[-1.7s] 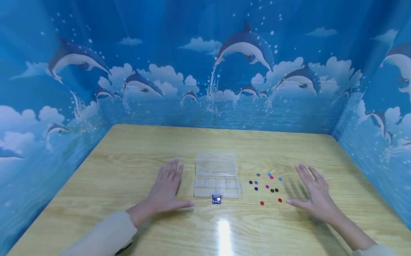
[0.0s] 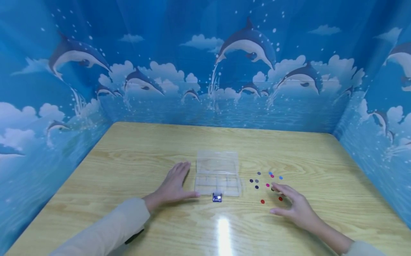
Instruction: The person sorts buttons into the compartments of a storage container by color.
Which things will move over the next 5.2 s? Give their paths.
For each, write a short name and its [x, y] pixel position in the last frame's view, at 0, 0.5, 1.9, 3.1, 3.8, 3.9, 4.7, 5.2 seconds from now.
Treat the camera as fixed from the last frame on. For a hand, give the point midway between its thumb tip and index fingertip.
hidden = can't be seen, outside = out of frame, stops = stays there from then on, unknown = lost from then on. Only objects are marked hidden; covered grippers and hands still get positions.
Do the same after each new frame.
right hand: [271, 198] [266, 199] [263, 201] stops

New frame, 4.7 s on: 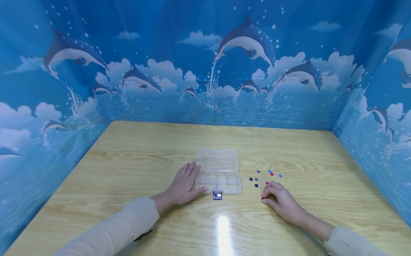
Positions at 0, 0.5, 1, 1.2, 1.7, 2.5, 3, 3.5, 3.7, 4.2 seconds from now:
red button: [263, 199] [263, 198] [261, 199] [262, 197] [260, 192] [252, 185] [246, 180] [240, 176] [237, 174] [231, 172]
right hand: [261, 201] [261, 201] [261, 199] [262, 198] [262, 193] [254, 185] [248, 181] [242, 176] [239, 174] [234, 172]

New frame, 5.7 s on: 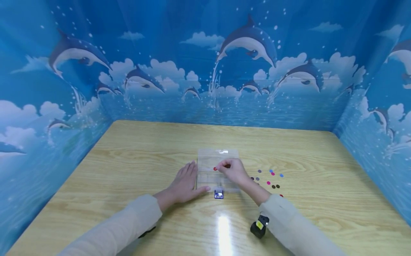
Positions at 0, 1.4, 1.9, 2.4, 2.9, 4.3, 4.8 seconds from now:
red button: [215, 169] [203, 172] [202, 178] stops
right hand: [217, 168] [204, 173] [204, 171] [207, 170] [215, 169] [255, 172] [260, 175]

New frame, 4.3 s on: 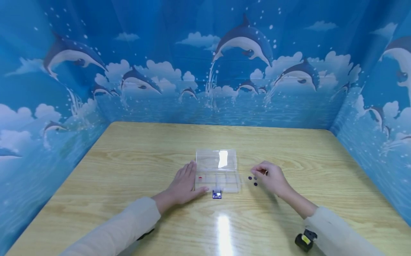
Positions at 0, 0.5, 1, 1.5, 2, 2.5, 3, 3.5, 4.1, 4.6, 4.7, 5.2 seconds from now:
right hand: [252, 172] [258, 174] [261, 176] [267, 178] [274, 183] [278, 189] [278, 194] stops

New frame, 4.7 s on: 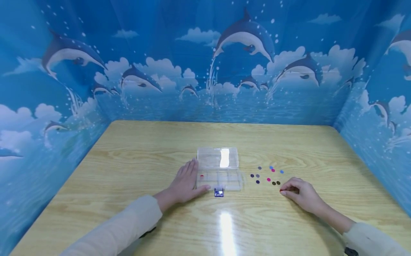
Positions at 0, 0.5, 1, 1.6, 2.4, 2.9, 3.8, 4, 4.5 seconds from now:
red button: [281, 191] [283, 190] [283, 190] [281, 191] [277, 186] [272, 183] [258, 176] [256, 175] [249, 172]
right hand: [281, 193] [281, 192] [282, 193] [282, 191] [279, 185] [274, 183] [261, 176] [258, 175] [251, 172]

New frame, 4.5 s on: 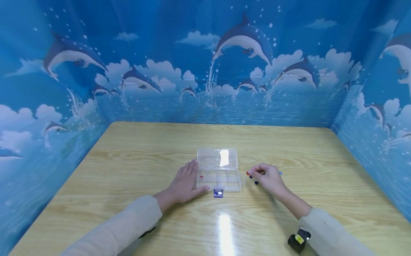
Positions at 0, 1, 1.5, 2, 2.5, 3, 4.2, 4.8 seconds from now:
red button: [248, 173] [235, 171] [226, 170] [217, 171] [211, 171] [206, 171] [204, 175] [204, 175]
right hand: [249, 173] [237, 170] [227, 170] [218, 170] [212, 170] [206, 170] [206, 168] [212, 168]

